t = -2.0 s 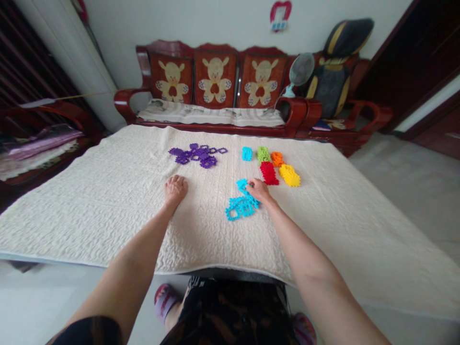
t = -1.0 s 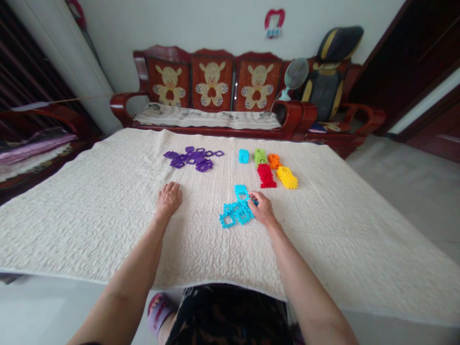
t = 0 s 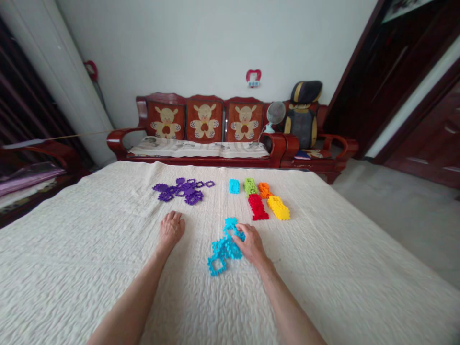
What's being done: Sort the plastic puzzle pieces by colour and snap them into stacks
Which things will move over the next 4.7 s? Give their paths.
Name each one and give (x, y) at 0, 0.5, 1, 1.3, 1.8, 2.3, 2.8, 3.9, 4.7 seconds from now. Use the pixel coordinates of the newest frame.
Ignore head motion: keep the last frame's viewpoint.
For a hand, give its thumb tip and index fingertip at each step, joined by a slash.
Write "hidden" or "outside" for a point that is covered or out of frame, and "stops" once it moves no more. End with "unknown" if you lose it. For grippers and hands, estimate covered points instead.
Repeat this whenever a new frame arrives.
solid blue puzzle tile: (231, 222) (231, 222) (231, 222) (231, 222) (232, 220) (236, 205) (234, 185) hidden hidden
blue square frame piece: (231, 231) (231, 231) (231, 231) (231, 231) (231, 231) (231, 231) (231, 231) (229, 230) (232, 191)
left hand: (181, 218)/(183, 216) (181, 216)/(182, 217) (181, 212)/(182, 213) (179, 211)/(181, 212) (179, 211)/(181, 212) (171, 208)/(172, 207) stops
right hand: (236, 235)/(235, 227) (243, 225)/(240, 223) (244, 228)/(241, 224) (240, 223)/(235, 216) (239, 224)/(235, 219) (244, 204)/(239, 204) (241, 188)/(236, 187) (233, 228)/(232, 225) (237, 191)/(236, 192)

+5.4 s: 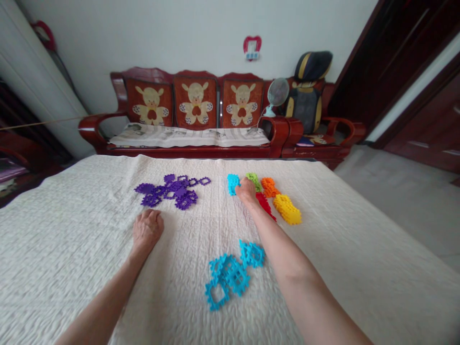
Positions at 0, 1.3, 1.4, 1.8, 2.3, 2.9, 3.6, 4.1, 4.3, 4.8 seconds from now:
blue square frame piece: (253, 255) (254, 255) (251, 249) (235, 200) (234, 188) hidden hidden hidden hidden hidden
blue square frame piece: (237, 278) (237, 278) (237, 278) (237, 278) (237, 278) (237, 278) (237, 278) (237, 277) (238, 276) (239, 207)
right hand: (241, 187)/(240, 185) (256, 247)/(254, 247) (254, 241)/(252, 240) (240, 198)/(239, 199) (239, 189)/(237, 188) (243, 227)/(240, 229) (248, 271)/(238, 259) (246, 282)/(237, 268) (247, 274)/(241, 269) (245, 207)/(242, 205)

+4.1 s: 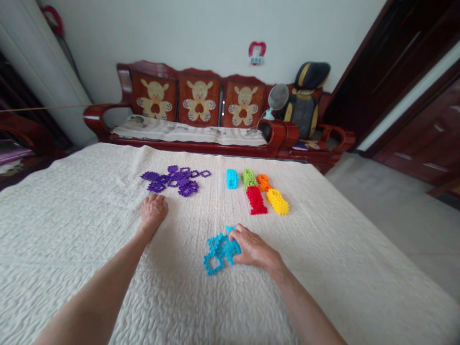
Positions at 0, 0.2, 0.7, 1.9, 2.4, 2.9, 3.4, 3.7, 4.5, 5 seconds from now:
blue square frame piece: (231, 251) (232, 249) (236, 196) hidden hidden hidden hidden hidden hidden hidden
blue square frame piece: (222, 246) (222, 246) (222, 246) (222, 246) (222, 246) (223, 244) (233, 212) (237, 219) (233, 216) (229, 218)
right hand: (238, 256)/(231, 245) (240, 249)/(235, 245) (241, 196)/(239, 194) (232, 213)/(228, 211) (225, 242)/(218, 235) (228, 239)/(223, 238) (239, 217)/(236, 214) (248, 222)/(238, 215) (238, 221)/(238, 216) (235, 217)/(232, 211)

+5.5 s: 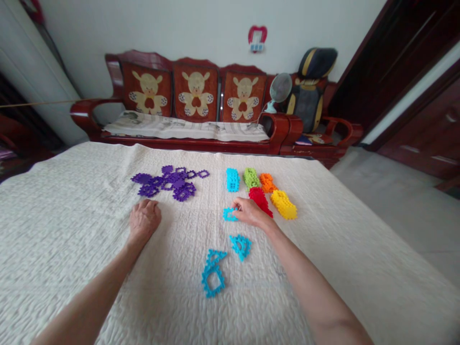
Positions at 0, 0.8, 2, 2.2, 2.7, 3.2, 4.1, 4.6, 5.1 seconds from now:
blue square frame piece: (231, 215) (233, 186) hidden hidden hidden hidden hidden hidden hidden
blue square frame piece: (213, 281) (213, 281) (213, 281) (213, 281) (209, 269) (240, 224) (235, 195) (233, 188) hidden
right hand: (235, 212)/(232, 209) (241, 187)/(235, 182) (229, 252)/(220, 242) (223, 268)/(210, 264) (216, 284)/(210, 282) (242, 222)/(235, 217) (238, 193)/(236, 194) (237, 187)/(235, 184) (238, 222)/(234, 218)

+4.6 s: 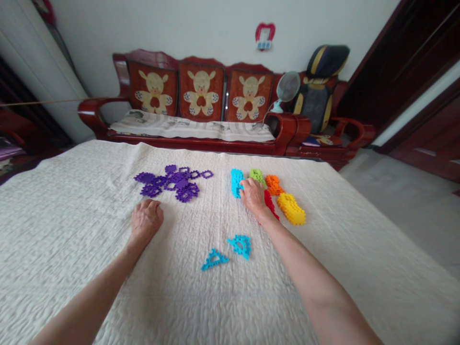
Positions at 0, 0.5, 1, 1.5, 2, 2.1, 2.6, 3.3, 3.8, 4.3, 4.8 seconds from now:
blue square frame piece: (241, 245) (241, 245) (235, 248) (240, 237) (247, 238) (247, 237) (248, 222) (240, 192) stops
right hand: (242, 189)/(240, 187) (243, 226)/(238, 222) (237, 254)/(231, 237) (249, 246)/(229, 231) (258, 245)/(240, 227) (257, 242)/(243, 226) (255, 230)/(242, 213) (236, 195)/(245, 186) (237, 195)/(244, 187) (238, 209)/(240, 200) (240, 252)/(238, 242)

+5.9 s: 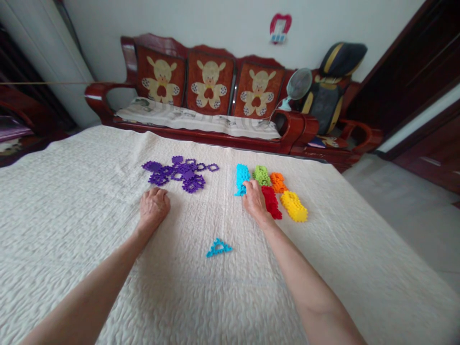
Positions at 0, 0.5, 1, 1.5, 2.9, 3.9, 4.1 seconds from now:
blue triangle piece: (219, 248) (219, 248) (211, 250) (229, 226) (243, 192) stops
left hand: (165, 196)/(167, 194) (165, 196)/(167, 194) (165, 196)/(167, 194) (165, 196)/(167, 194) (165, 196)/(167, 193) (151, 162)/(151, 162) (156, 163)/(155, 163)
right hand: (248, 194)/(241, 186) (223, 249)/(215, 237) (216, 254)/(209, 253) (232, 230)/(229, 224) (247, 194)/(244, 189) (228, 201)/(224, 203) (228, 201)/(224, 203)

